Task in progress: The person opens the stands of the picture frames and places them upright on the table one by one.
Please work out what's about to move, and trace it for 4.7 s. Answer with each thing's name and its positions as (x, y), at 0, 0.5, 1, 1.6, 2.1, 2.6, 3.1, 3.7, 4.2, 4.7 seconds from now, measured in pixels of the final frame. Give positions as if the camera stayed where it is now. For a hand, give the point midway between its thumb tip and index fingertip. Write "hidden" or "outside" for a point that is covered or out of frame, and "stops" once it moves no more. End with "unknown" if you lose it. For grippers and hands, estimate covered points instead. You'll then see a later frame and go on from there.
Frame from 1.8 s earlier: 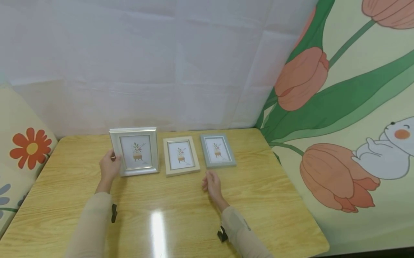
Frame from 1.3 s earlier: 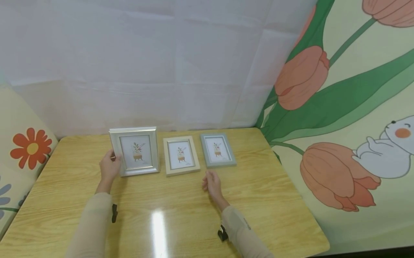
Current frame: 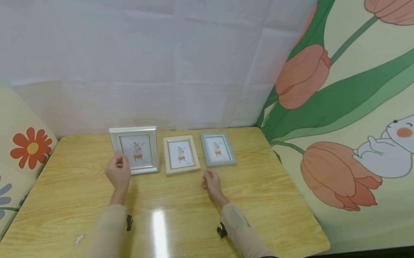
left hand: (122, 157) (140, 166) (155, 168) (167, 170) (171, 168) (171, 166) stops
right hand: (206, 173) (205, 172) (204, 171) (202, 167) (201, 165) stops

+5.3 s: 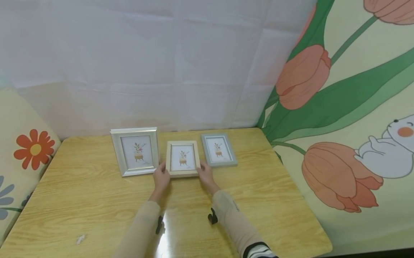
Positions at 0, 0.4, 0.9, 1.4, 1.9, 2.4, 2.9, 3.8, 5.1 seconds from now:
light wooden picture frame: (183, 158) (184, 159) (185, 157) (185, 157) (186, 158) (187, 160) (189, 163) stops
left hand: (166, 168) (167, 169) (169, 168) (169, 167) (169, 168) (170, 170) (172, 172) (175, 174) (171, 171)

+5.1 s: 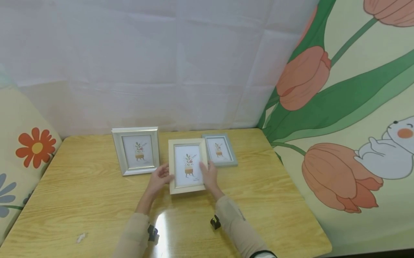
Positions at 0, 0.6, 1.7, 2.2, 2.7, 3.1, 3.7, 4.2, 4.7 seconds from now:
light wooden picture frame: (188, 165) (187, 167) (198, 162) stops
left hand: (172, 171) (168, 167) (170, 169) (170, 169) (173, 166) (181, 164) (194, 172) (201, 181) (201, 180)
right hand: (202, 162) (202, 165) (198, 169) (196, 169) (196, 170) (196, 170) (197, 170) stops

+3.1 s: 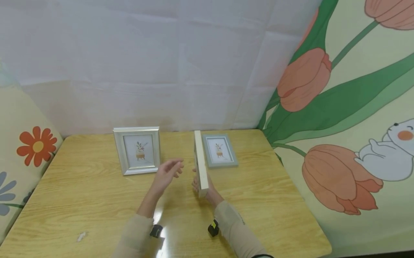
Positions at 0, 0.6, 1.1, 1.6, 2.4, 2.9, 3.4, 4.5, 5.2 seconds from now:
left hand: (182, 164) (196, 172) (203, 181) (202, 180) (202, 182) (197, 182) (192, 180) (179, 177) (179, 176)

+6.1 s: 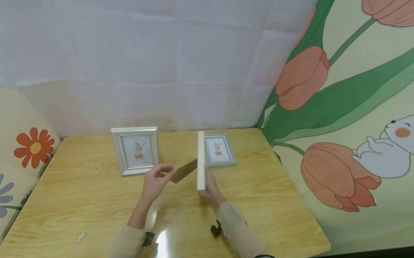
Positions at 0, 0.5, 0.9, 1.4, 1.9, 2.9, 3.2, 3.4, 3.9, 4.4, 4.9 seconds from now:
light wooden picture frame: (201, 163) (198, 164) (196, 165) (195, 167) (193, 167) (189, 165) (189, 165) (189, 164) (188, 160) (189, 153) (187, 150)
left hand: (174, 172) (177, 173) (181, 176) (183, 177) (181, 179) (174, 177) (173, 176) (172, 176) (169, 175) (169, 180) (169, 182)
right hand: (204, 169) (206, 169) (205, 167) (205, 167) (206, 165) (199, 170) (200, 168) (200, 167) (200, 163) (201, 156) (199, 151)

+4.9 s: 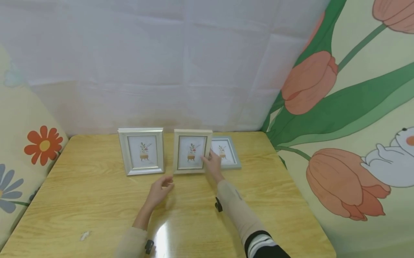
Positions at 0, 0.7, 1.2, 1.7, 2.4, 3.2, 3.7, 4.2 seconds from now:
left hand: (174, 183) (173, 183) (173, 183) (174, 185) (175, 186) (177, 186) (178, 186) (183, 186)
right hand: (203, 153) (202, 152) (201, 151) (202, 151) (203, 151) (209, 151) (213, 153) (221, 157)

